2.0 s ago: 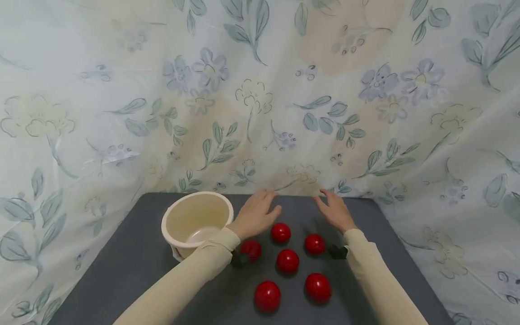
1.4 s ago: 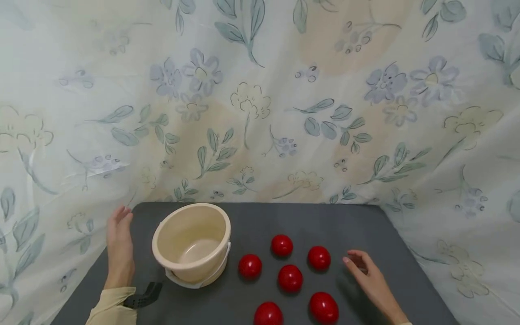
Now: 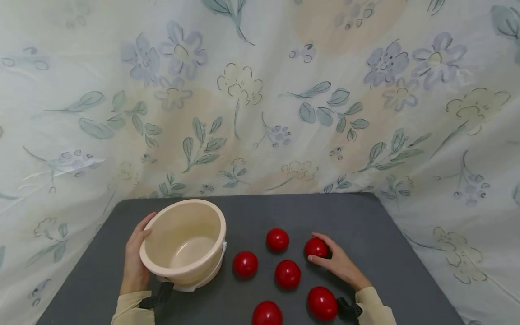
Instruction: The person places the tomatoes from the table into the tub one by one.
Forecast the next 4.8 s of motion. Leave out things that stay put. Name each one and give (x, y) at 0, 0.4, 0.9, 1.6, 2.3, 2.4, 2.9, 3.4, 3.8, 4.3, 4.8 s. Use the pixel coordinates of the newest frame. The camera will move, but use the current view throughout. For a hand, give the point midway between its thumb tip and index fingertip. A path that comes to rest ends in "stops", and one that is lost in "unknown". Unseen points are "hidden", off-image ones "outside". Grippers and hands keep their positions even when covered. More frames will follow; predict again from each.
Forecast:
red tomato: (317, 250) (319, 247) (320, 221) (308, 197) (288, 178) (282, 176) (243, 181) (223, 191) (214, 195) (193, 201) (191, 203)
right hand: (313, 245) (315, 241) (317, 214) (305, 190) (285, 171) (279, 170) (239, 176) (220, 185) (211, 189) (189, 197) (185, 200)

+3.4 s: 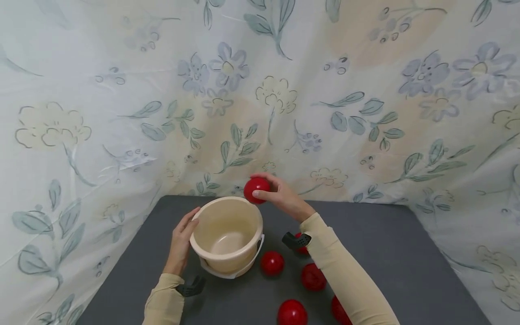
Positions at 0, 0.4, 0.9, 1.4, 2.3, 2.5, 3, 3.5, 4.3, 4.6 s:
red tomato: (258, 190) (249, 194) (230, 198) (228, 200) (226, 205) (225, 213) (225, 225) (219, 250) stops
right hand: (254, 185) (246, 189) (226, 194) (222, 197) (220, 205) (218, 213) (218, 228) (216, 219) (268, 185) (314, 180)

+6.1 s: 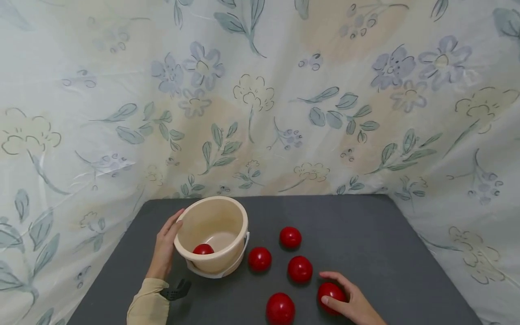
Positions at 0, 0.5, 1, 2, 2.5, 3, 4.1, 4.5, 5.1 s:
red tomato: (331, 298) (331, 297) (330, 296) (330, 271) (321, 243) (307, 210) (248, 187) (224, 198) (216, 207)
right hand: (323, 284) (323, 288) (321, 289) (324, 263) (316, 236) (303, 204) (243, 184) (220, 196) (212, 204)

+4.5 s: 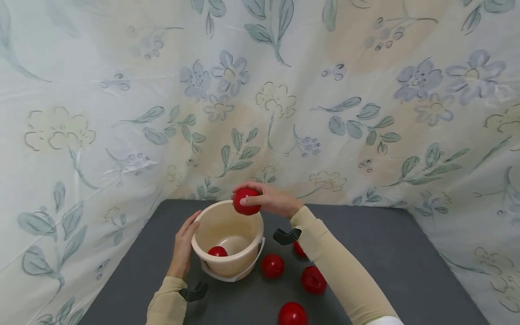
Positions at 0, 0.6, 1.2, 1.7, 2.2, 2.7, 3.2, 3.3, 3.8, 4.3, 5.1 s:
red tomato: (247, 201) (238, 209) (238, 212) (238, 219) (237, 225) (237, 227) (242, 248) stops
right hand: (239, 199) (230, 206) (229, 210) (225, 221) (225, 229) (224, 232) (225, 230) (225, 230) (225, 225) (226, 223) (248, 211)

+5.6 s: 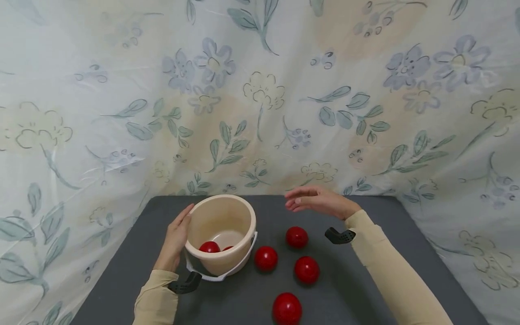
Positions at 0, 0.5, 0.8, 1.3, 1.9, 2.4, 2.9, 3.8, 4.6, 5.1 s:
red tomato: (306, 270) (306, 270) (306, 270) (306, 270) (306, 270) (306, 270) (312, 267) (314, 253) (300, 214) (285, 197)
right hand: (292, 202) (315, 229) (316, 240) (315, 248) (311, 254) (307, 263) (303, 267) (307, 251) (295, 213) (280, 194)

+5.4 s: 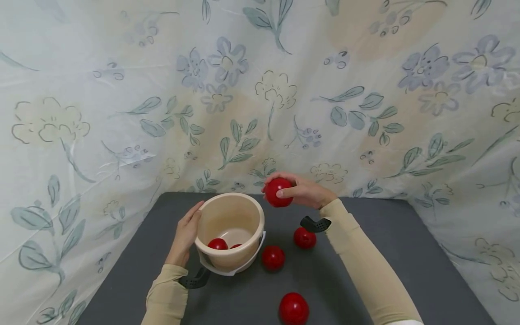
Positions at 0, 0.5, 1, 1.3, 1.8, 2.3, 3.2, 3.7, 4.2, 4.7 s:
red tomato: (279, 192) (257, 188) (235, 194) (231, 201) (232, 208) (231, 213) (225, 232) stops
right hand: (272, 191) (249, 186) (227, 194) (223, 202) (224, 210) (221, 214) (228, 201) (262, 223) (283, 272) (286, 295)

